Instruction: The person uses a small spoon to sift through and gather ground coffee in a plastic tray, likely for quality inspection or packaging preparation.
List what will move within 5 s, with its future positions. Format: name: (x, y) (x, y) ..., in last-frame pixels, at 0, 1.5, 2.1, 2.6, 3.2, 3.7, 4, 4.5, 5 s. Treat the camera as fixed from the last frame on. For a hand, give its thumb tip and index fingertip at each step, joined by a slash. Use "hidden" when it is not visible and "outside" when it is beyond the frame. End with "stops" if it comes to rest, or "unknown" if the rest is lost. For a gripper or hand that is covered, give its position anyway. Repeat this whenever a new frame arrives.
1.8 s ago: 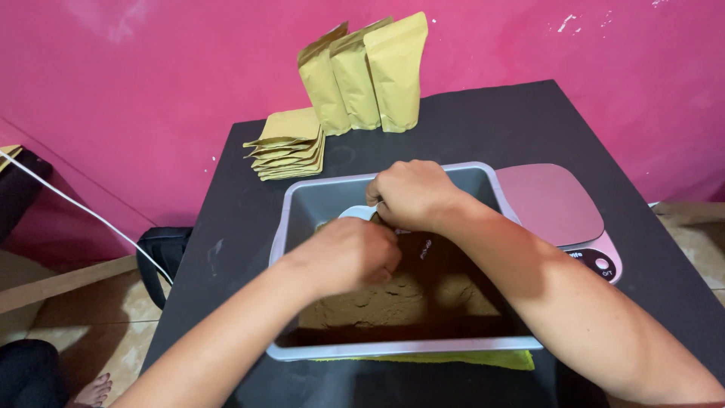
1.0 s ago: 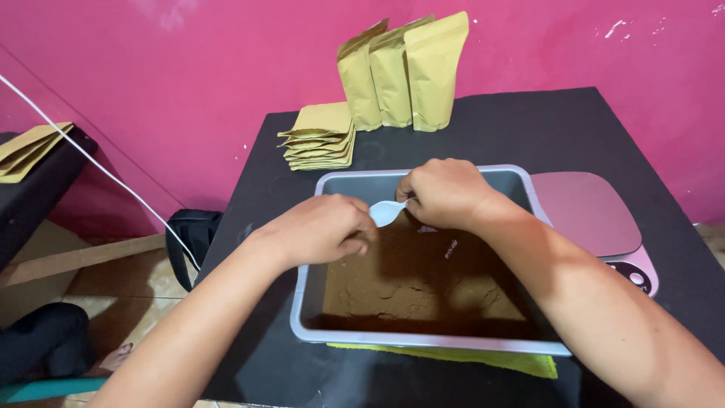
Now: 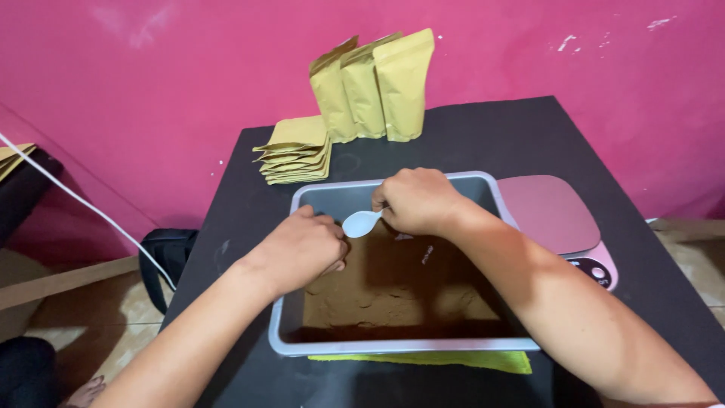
gray plastic tray: (401, 269) (401, 269) (401, 269) (401, 269) (401, 269) (401, 269) (401, 269) (398, 270) (385, 268)
left hand: (341, 269)/(331, 256) (364, 262)/(360, 264) (368, 269)/(360, 267) (348, 255)/(336, 261) (354, 266)/(342, 271) (352, 260)/(346, 262) (355, 259)/(346, 262) (351, 261)/(355, 254) (345, 254)/(332, 260)

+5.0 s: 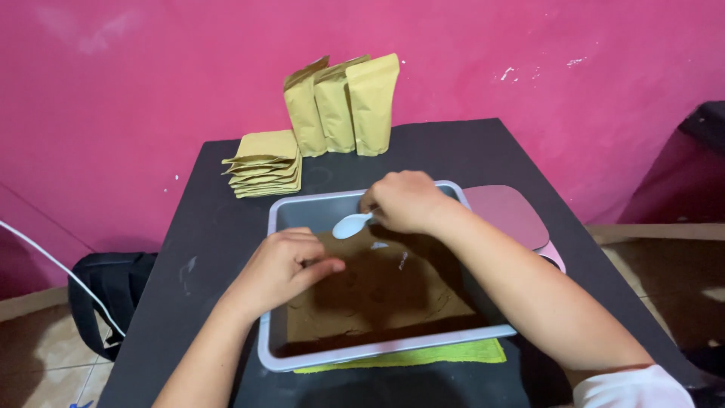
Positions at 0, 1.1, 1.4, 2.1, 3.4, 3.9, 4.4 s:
small white plastic spoon: (351, 226) (376, 242) (348, 287) (331, 252) (365, 248) (375, 254) (372, 276)
gray plastic tray: (379, 274) (372, 268) (370, 269) (374, 273) (363, 272) stops
left hand: (336, 264)/(323, 271) (299, 262)/(294, 272) (277, 259)/(295, 255) stops
right hand: (380, 218)/(374, 216) (398, 231)/(400, 234) (352, 264)/(366, 267) (347, 247)/(356, 247) (382, 250)/(382, 247) (388, 247)/(390, 250) (383, 246)/(384, 252)

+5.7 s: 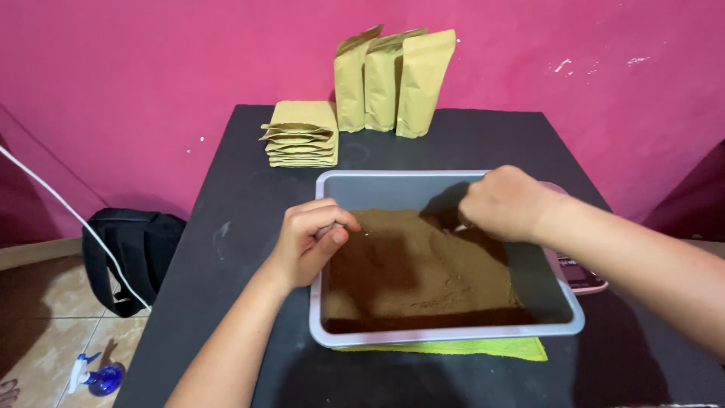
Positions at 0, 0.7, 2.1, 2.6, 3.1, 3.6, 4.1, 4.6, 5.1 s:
small white plastic spoon: (459, 228) (444, 210) hidden (449, 250) (481, 223) (474, 233) (431, 228) (397, 212) (395, 280)
right hand: (473, 192)/(478, 206) (471, 193)/(475, 208) (519, 272)/(519, 272) (473, 248)/(480, 247) (496, 216)/(501, 216) (494, 209)/(499, 213) (467, 221)/(467, 216) (417, 205)/(419, 208) (412, 256)/(404, 264)

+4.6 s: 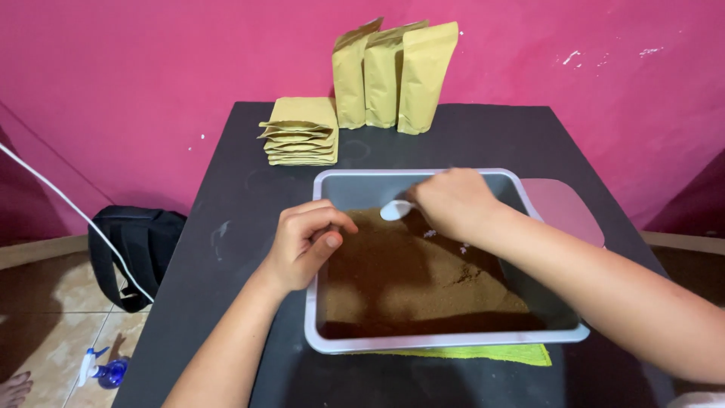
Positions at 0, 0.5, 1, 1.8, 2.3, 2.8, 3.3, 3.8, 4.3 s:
small white plastic spoon: (397, 210) (394, 282) (354, 234) (450, 277) (445, 253) (429, 271) (452, 252) (490, 259) (503, 280)
left hand: (342, 235)/(354, 234) (337, 235)/(352, 235) (335, 232)/(354, 229) (336, 231)/(350, 230) (337, 235)/(352, 233) (335, 236)/(352, 233) (318, 187)/(317, 203) (297, 135)/(309, 120) (294, 113)/(298, 103)
right hand: (417, 203)/(419, 206) (410, 257)/(402, 265) (376, 215)/(386, 218) (468, 242)/(472, 259) (473, 259)/(472, 251) (442, 245)/(451, 244) (488, 245)/(486, 245) (532, 263)/(518, 252) (494, 269)/(494, 258)

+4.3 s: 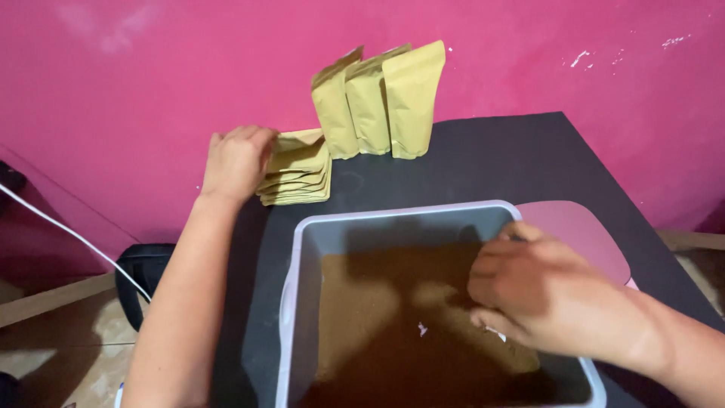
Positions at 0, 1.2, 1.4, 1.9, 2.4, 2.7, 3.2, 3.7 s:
small white plastic spoon: (496, 332) outside outside outside outside outside outside hidden
yellow kraft paper pouch: (292, 147) (413, 348) (403, 400) (394, 383) (394, 394) outside outside outside
left hand: (269, 153)/(273, 141) outside/(359, 212) outside/(448, 230) outside/(428, 206) outside/(437, 215) outside/(512, 250) outside outside
right hand: (482, 321)/(482, 308) (484, 339)/(480, 345) outside (444, 360)/(436, 318) (459, 350)/(463, 315) (475, 363)/(463, 374) (500, 365)/(490, 354) outside

